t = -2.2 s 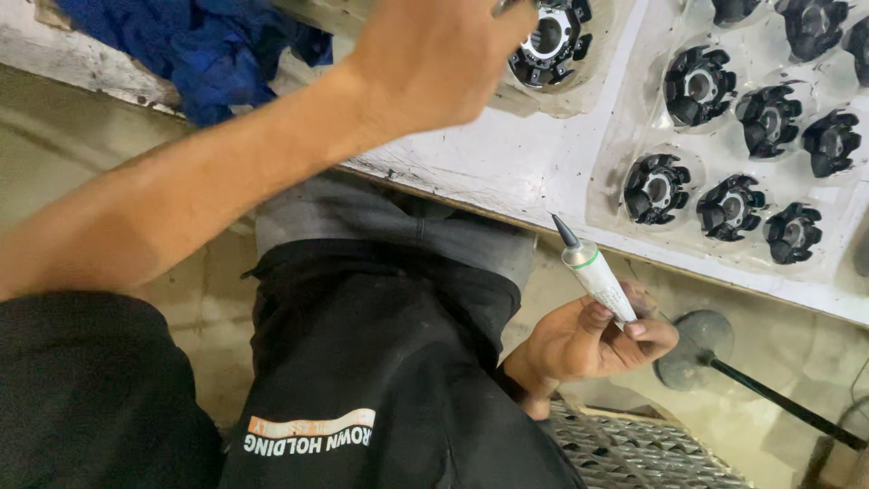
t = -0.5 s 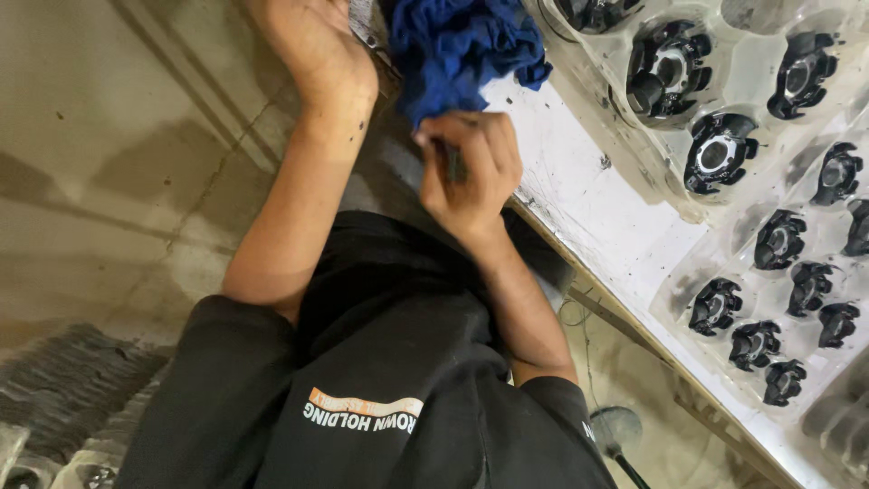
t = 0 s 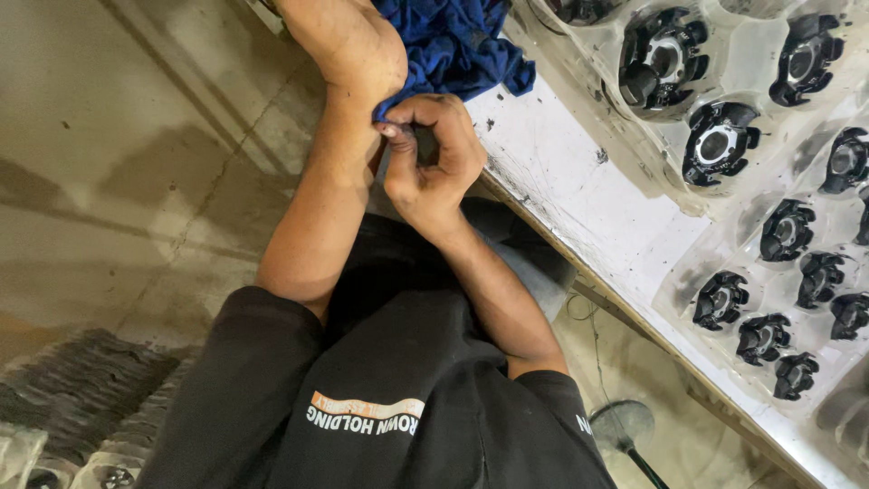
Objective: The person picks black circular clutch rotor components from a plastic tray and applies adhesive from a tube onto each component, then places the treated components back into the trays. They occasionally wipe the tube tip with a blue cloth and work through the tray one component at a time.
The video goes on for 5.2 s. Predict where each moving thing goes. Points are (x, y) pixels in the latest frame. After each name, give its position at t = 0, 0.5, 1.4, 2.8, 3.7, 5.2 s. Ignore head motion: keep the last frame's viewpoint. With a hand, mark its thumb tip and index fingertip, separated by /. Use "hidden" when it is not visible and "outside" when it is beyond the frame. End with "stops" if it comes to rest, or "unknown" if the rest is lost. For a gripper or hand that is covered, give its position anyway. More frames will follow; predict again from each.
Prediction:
white adhesive tube with black nozzle: hidden hidden hidden (768, 146) (773, 147) (655, 322)
blue cloth: (448, 48) (464, 37) (454, 55) stops
black circular rotor with metal hub: (717, 144) (717, 144) (717, 144) (717, 144) (717, 144) (721, 197)
right hand: (400, 116)/(402, 115) (440, 68)/(443, 60) (729, 182)/(762, 153) (719, 169)/(769, 157) (763, 142)/(797, 144) (659, 351)/(670, 335)

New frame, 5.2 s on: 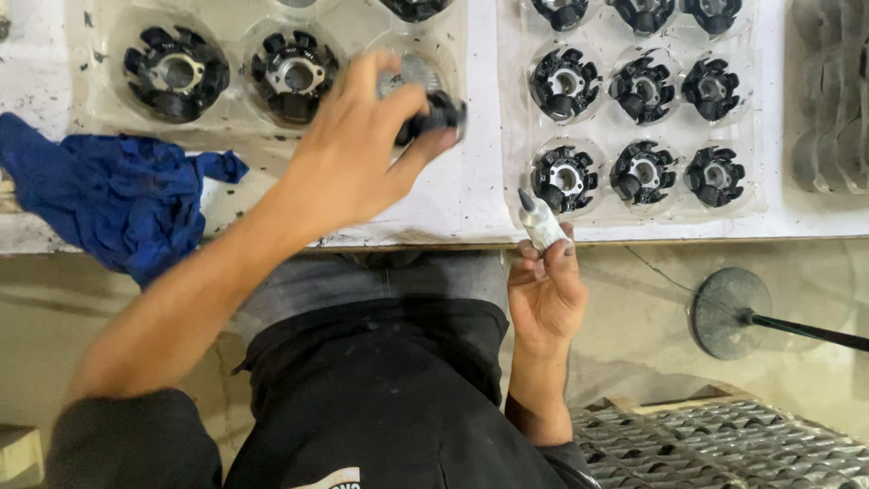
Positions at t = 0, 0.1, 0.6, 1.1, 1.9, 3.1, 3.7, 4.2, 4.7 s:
white adhesive tube with black nozzle: (543, 225) (550, 231) (524, 290) (474, 308) (479, 315) (479, 305) (481, 308) (490, 305) (487, 305)
black circular rotor with metal hub: (428, 115) (435, 156) (360, 205) (318, 227) (344, 234) (363, 229) (359, 231) (376, 237) (382, 238)
left hand: (445, 146)/(418, 117) (417, 183)/(409, 162) (326, 247)/(343, 147) (295, 254)/(315, 185) (344, 259)/(372, 205) (360, 243)/(389, 206) (312, 220)/(360, 189) (330, 224)/(375, 193) (336, 220)/(382, 196)
right hand: (564, 247)/(566, 225) (566, 257)/(572, 235) (540, 310)/(568, 293) (492, 328)/(531, 320) (491, 331)/(535, 340) (491, 313)/(523, 338) (499, 309)/(530, 337) stops

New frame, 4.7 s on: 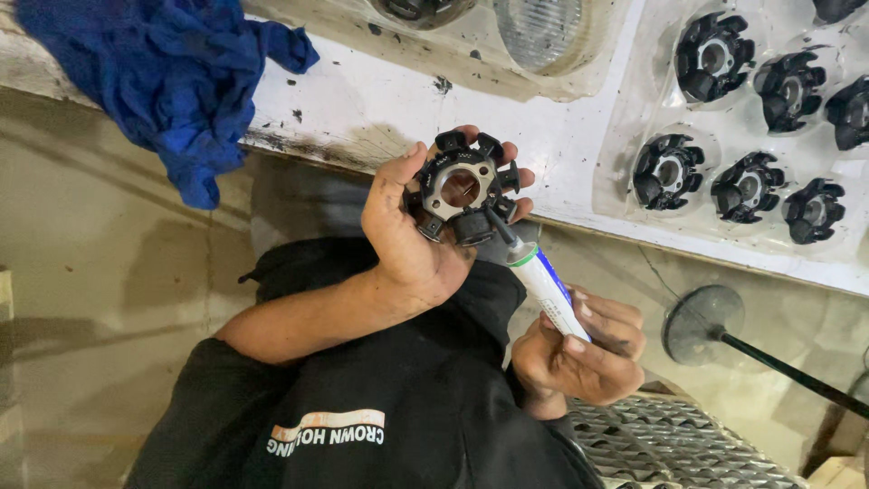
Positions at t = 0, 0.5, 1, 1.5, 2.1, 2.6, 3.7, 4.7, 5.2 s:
white adhesive tube with black nozzle: (546, 288) (637, 297) (639, 274) (654, 253) (597, 244) (539, 244) (515, 259) (540, 291) (544, 287)
black circular rotor with metal hub: (462, 187) (499, 111) (550, 21) stops
black circular rotor with metal hub: hidden hidden hidden (673, 16) (526, 188) (514, 195) (450, 172) (499, 191) (492, 180)
left hand: (413, 151)/(472, 136) (449, 61)/(501, 57) unknown
right hand: (561, 295)/(585, 337) (651, 329)/(679, 348) (658, 306)/(682, 306) (670, 283)/(679, 273) (609, 277)/(631, 262) (567, 280)/(591, 274) (548, 280)/(556, 256) (543, 302)/(575, 340) (550, 301)/(574, 337)

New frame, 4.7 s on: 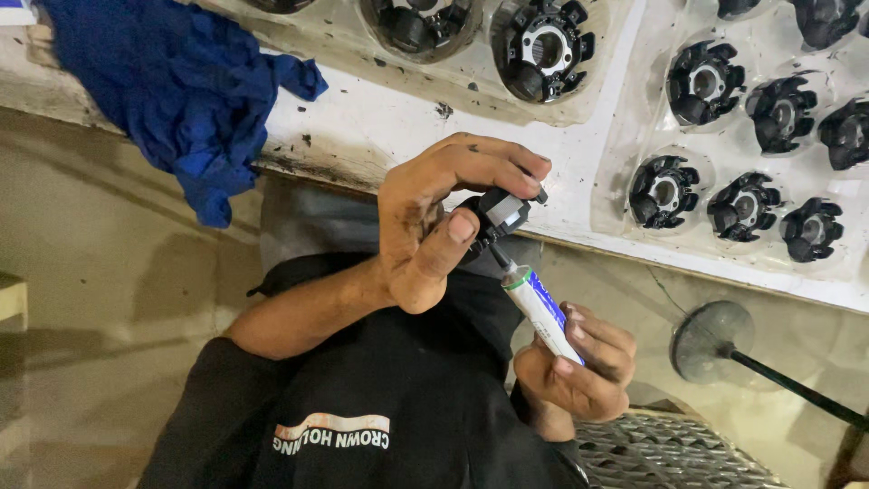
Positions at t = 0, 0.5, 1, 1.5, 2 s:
black circular rotor with metal hub: (492, 220) (488, 208) (479, 204) stops
left hand: (470, 223)/(514, 193) (462, 188)/(512, 179) (442, 165)/(497, 157) (431, 164)/(485, 154) (434, 159)/(483, 161)
right hand: (542, 322)/(575, 360) (549, 321)/(573, 358) (564, 319)/(582, 358) (566, 316)/(593, 360) (550, 342)/(586, 360)

